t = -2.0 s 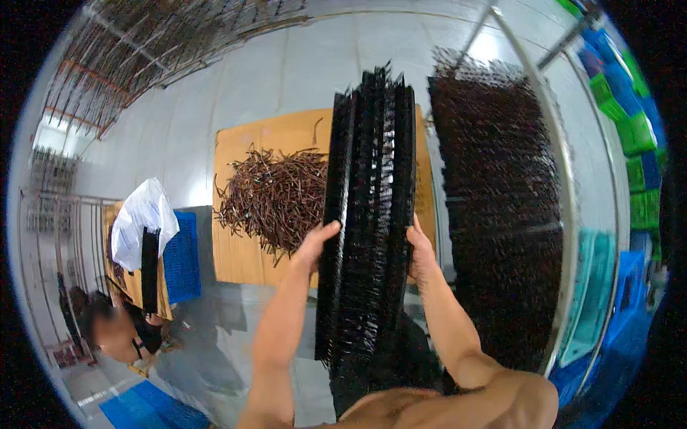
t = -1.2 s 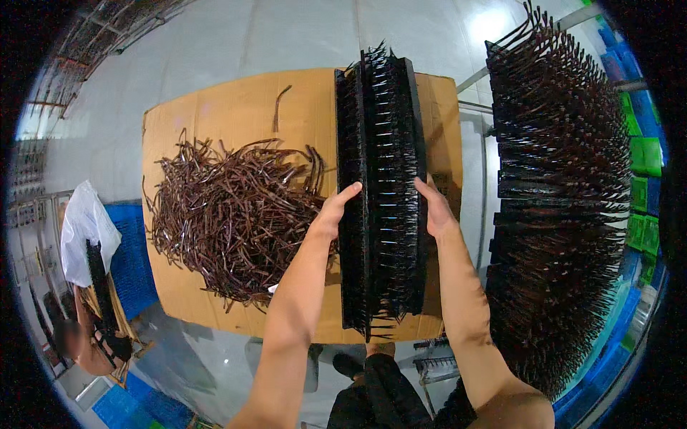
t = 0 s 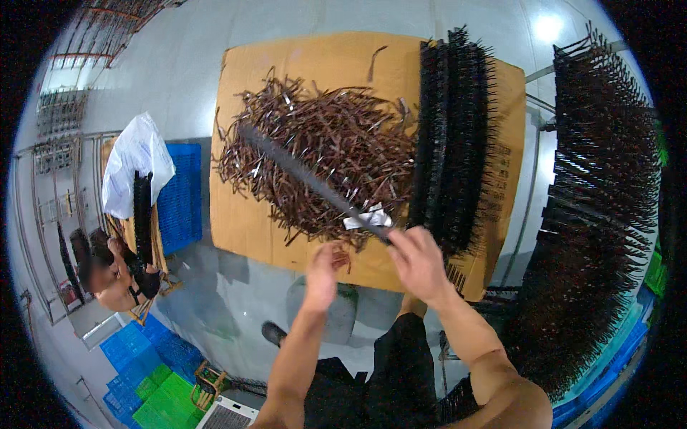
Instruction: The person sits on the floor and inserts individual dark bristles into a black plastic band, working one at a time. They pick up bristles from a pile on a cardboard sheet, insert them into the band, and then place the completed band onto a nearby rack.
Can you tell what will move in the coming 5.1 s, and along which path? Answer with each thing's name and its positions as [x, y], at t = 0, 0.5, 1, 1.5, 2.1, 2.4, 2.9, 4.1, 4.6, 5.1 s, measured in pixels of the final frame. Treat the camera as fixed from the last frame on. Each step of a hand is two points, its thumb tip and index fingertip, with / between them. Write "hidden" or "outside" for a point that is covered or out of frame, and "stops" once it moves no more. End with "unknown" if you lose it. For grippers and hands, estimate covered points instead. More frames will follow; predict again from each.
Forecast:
black spiked strip: [317, 184] [322, 270] [316, 264] [311, 256] [311, 256] [311, 256] [311, 256] [341, 232] [328, 258] [315, 252]
curved brown plastic stick: hidden hidden hidden hidden hidden hidden hidden hidden [274, 244] [254, 222]
left hand: [325, 245]/[339, 243] [239, 242]/[240, 235] [235, 218]/[238, 217] [231, 228]/[230, 222] [360, 338]/[362, 331] [347, 347]/[352, 345] [282, 310]/[295, 310] [241, 227]/[239, 221] [254, 245]/[253, 242] [251, 237]/[250, 237]
right hand: [394, 250]/[393, 233] [316, 280]/[306, 270] [315, 268]/[309, 262] [359, 239]/[365, 233] [340, 232]/[344, 227] [355, 232]/[359, 229] [331, 225]/[337, 219] [307, 230]/[314, 222] [266, 242]/[270, 235] [246, 236]/[250, 228]

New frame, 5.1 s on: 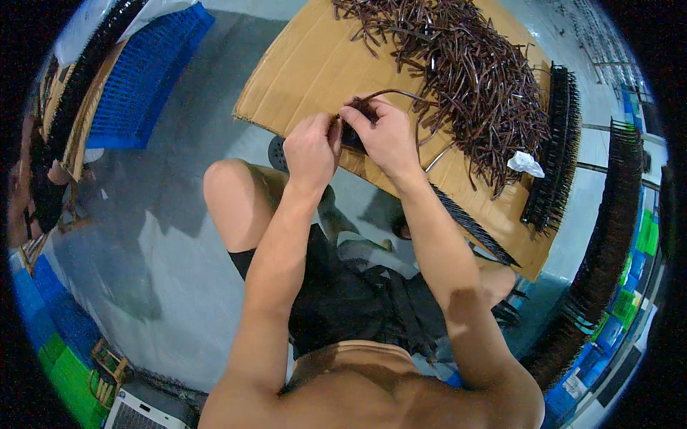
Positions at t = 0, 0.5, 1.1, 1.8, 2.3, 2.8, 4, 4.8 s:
curved brown plastic stick: [389, 92] [387, 77] [369, 76] [324, 89] [319, 65] [328, 82] [315, 81] [308, 81]
curved brown plastic stick: hidden hidden hidden [392, 86] [430, 98] [387, 85] [332, 92] [323, 90]
curved brown plastic stick: hidden hidden hidden hidden hidden hidden [406, 95] [373, 105]
left hand: [339, 121]/[332, 124] [340, 118]/[330, 119] [334, 118]/[329, 117] [345, 134]/[335, 128] [344, 117]/[331, 119] [343, 127]/[340, 123] [357, 131]/[349, 130] [349, 139]/[344, 140]
right hand: [346, 111]/[348, 105] [345, 101]/[350, 100] [335, 111]/[342, 110] [376, 106]/[377, 107] [448, 67]/[437, 67] [359, 115]/[360, 108] [391, 118]/[389, 123] [357, 127]/[363, 121]

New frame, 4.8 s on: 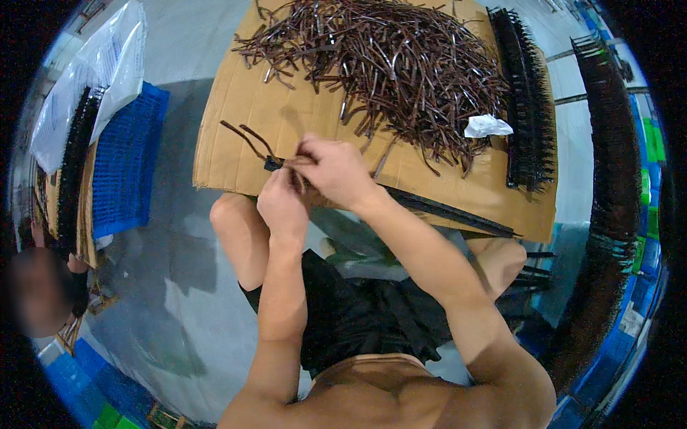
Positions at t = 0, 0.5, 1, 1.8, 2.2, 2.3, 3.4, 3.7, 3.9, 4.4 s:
black spiked strip: [389, 194] [388, 194] [385, 194] [391, 195] [388, 192] [383, 190] [372, 188] [372, 187] stops
curved brown plastic stick: [243, 136] [236, 145] [228, 159] [242, 142] [256, 129] [250, 127] [229, 120] stops
curved brown plastic stick: [259, 138] [251, 147] [244, 163] [258, 144] [276, 132] [268, 130] [247, 122] stops
curved brown plastic stick: [299, 137] [270, 146] [258, 164] [277, 145] [293, 134] [286, 131] [263, 121] stops
curved brown plastic stick: hidden [376, 166] [374, 145] [294, 152] [313, 141] [305, 138] [283, 126] stops
curved brown plastic stick: hidden hidden hidden hidden hidden hidden [335, 123] [326, 124] [330, 122] [297, 132]
left hand: [297, 173]/[294, 175] [313, 175]/[306, 172] [313, 176]/[306, 176] [308, 179]/[305, 178] [328, 172]/[320, 169] [325, 170]/[317, 165] [305, 164]/[303, 171] [303, 167]/[302, 171] [303, 167]/[300, 170] [300, 171]/[296, 178]
right hand: [290, 163]/[298, 154] [371, 164]/[392, 167] [359, 171]/[362, 179] [307, 174]/[309, 165] [361, 124]/[378, 119] [366, 123]/[382, 117] [310, 152]/[312, 147] [306, 152]/[307, 148] [308, 152]/[308, 150] [350, 131]/[345, 116]

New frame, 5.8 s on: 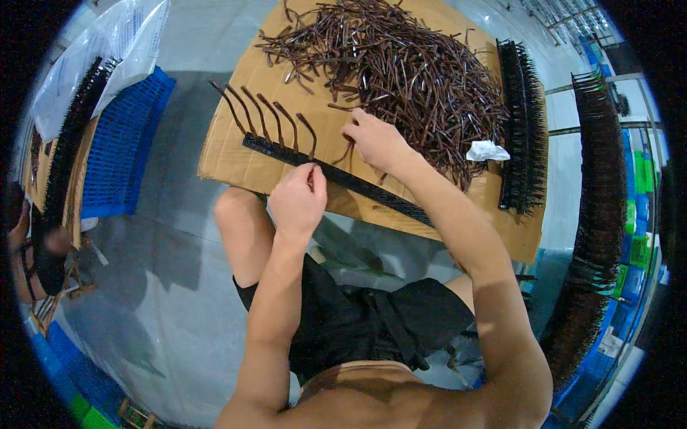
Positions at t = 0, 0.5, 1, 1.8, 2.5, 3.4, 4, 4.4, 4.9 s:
curved brown plastic stick: [229, 104] [234, 94] [229, 105] [226, 93] [215, 101] [209, 96] [202, 102] [200, 103] [204, 97]
curved brown plastic stick: [243, 105] [250, 96] [243, 108] [238, 97] [226, 103] [220, 98] [214, 102] [211, 104] [216, 99]
curved brown plastic stick: [259, 108] [265, 99] [256, 109] [252, 100] [239, 105] [234, 99] [226, 103] [223, 106] [230, 100]
curved brown plastic stick: [276, 116] [282, 106] [273, 115] [266, 108] [253, 110] [248, 105] [241, 110] [237, 112] [243, 107]
curved brown plastic stick: [292, 122] [298, 113] [289, 122] [280, 113] [266, 115] [263, 111] [255, 114] [251, 117] [258, 112]
curved brown plastic stick: [311, 132] [320, 124] [307, 130] [296, 123] [282, 124] [279, 117] [274, 123] [269, 125] [275, 120]
curved brown plastic stick: [347, 151] [353, 132] [354, 136] [316, 128] [302, 128] [300, 122] [295, 127] [291, 129] [296, 125]
curved brown plastic stick: hidden hidden hidden hidden hidden [367, 123] [335, 139] [306, 140] [311, 127]
left hand: [316, 169]/[312, 170] [327, 169]/[318, 164] [324, 168]/[320, 167] [318, 157]/[313, 155] [319, 167]/[310, 163] [316, 161]/[310, 158] [313, 163]/[310, 161] [312, 168]/[308, 165] [326, 171]/[321, 164]
right hand: [358, 139]/[352, 132] [349, 133]/[352, 128] [334, 154]/[336, 149] [399, 62]/[429, 67] [421, 102]/[429, 82] [359, 117]/[362, 124] [328, 145]/[329, 143] [317, 159]/[318, 151] [334, 157]/[332, 150]

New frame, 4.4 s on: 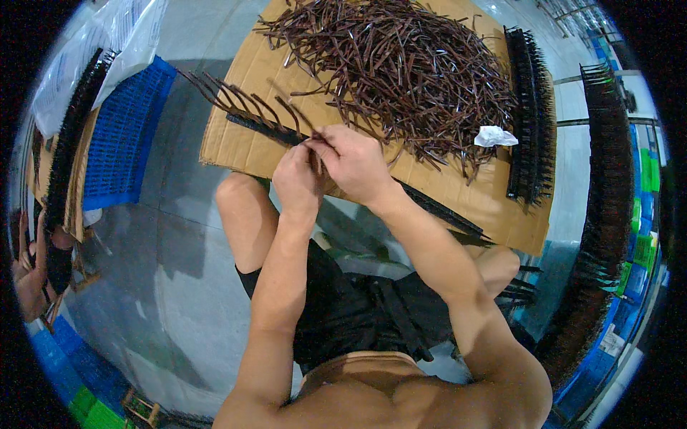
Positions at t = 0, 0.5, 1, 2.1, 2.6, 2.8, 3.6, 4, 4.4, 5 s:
black spiked strip: [354, 167] [355, 167] [355, 169] [347, 169] [346, 168] [348, 171] [348, 167] [343, 159] [335, 164] [335, 165]
curved brown plastic stick: [200, 89] [204, 83] [203, 87] [192, 82] [194, 84] [194, 85] [196, 88] [196, 63] stops
curved brown plastic stick: [211, 90] [216, 84] [215, 88] [205, 82] hidden hidden hidden [206, 64] stops
curved brown plastic stick: [223, 91] [230, 85] [227, 89] [217, 83] hidden hidden hidden [217, 66] stops
curved brown plastic stick: [238, 98] [244, 92] [241, 95] [230, 88] hidden hidden hidden [228, 71] stops
curved brown plastic stick: [252, 102] [259, 96] [255, 100] [243, 91] hidden hidden hidden [240, 75] stops
curved brown plastic stick: [270, 109] [276, 105] [273, 109] [261, 97] [257, 98] [255, 99] [249, 101] [251, 83] stops
curved brown plastic stick: [293, 114] [298, 109] [293, 112] [279, 99] [270, 109] [266, 108] [267, 102] [267, 86] stops
curved brown plastic stick: [309, 124] [314, 111] [310, 114] [295, 101] [281, 109] [276, 109] [282, 103] [281, 88] stops
curved brown plastic stick: hidden [352, 134] [361, 129] [310, 118] [290, 120] [285, 120] [292, 116] [290, 101] stops
curved brown plastic stick: hidden hidden hidden [352, 117] [338, 121] [340, 121] [312, 119] [310, 105] stops
curved brown plastic stick: hidden hidden hidden hidden hidden hidden hidden hidden [357, 140] [348, 124]
left hand: [315, 153]/[311, 150] [329, 156]/[325, 149] [328, 156]/[326, 152] [326, 155]/[320, 152] [323, 156]/[320, 149] [319, 156]/[319, 150] [334, 155]/[327, 151] [330, 146]/[324, 142] [322, 151]/[317, 146] [321, 150]/[318, 150]
right hand: [320, 142]/[321, 134] [338, 141]/[335, 134] [336, 147]/[335, 141] [335, 134]/[345, 137] [321, 144]/[331, 139] [323, 144]/[331, 140] [378, 136]/[386, 126] [379, 132]/[384, 130] [363, 149]/[371, 148] [335, 138]/[341, 132]

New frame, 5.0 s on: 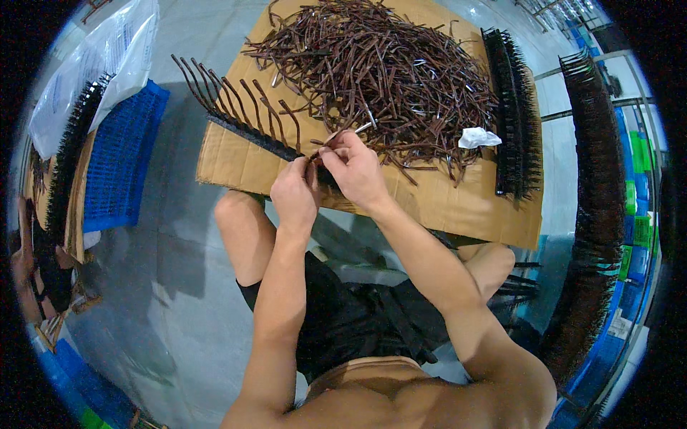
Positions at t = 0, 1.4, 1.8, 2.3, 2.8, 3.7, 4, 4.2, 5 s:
curved brown plastic stick: [189, 83] [185, 84] [181, 79] [181, 81] [175, 82] [178, 75] stops
curved brown plastic stick: [255, 103] [246, 106] [241, 100] [239, 104] hidden hidden hidden hidden hidden
curved brown plastic stick: [268, 104] [260, 108] [254, 101] [250, 103] hidden hidden hidden hidden hidden
curved brown plastic stick: [278, 119] [268, 120] [261, 115] [257, 116] hidden hidden hidden hidden hidden
curved brown plastic stick: [295, 121] [285, 124] [278, 117] [273, 117] [260, 121] [267, 109] [263, 112] [260, 114] [258, 106]
curved brown plastic stick: [335, 137] [302, 129] [294, 123] [289, 123] [274, 125] [282, 113] [277, 118] [276, 118] [273, 110]
curved brown plastic stick: hidden [317, 141] [309, 133] [303, 133] [287, 134] [296, 123] [291, 126] [289, 128] [285, 119]
curved brown plastic stick: hidden hidden hidden [344, 146] [303, 141] [313, 131] [307, 135] [305, 136] [302, 126]
curved brown plastic stick: hidden hidden hidden hidden hidden [353, 145] [345, 149] [324, 145] [321, 142]
left hand: [311, 164]/[308, 164] [317, 169]/[314, 171] [321, 172]/[316, 168] [320, 172]/[317, 168] [309, 170]/[305, 173] [325, 173]/[321, 172] [324, 174]/[321, 170] [320, 173]/[316, 172] [328, 176]/[325, 175]
right hand: [324, 151]/[329, 145] [320, 167]/[326, 157] [358, 126]/[354, 117] [330, 162]/[337, 157] [338, 142]/[341, 134] [339, 156]/[345, 150] [335, 163]/[340, 159] [333, 163]/[338, 155] [335, 170]/[341, 163]

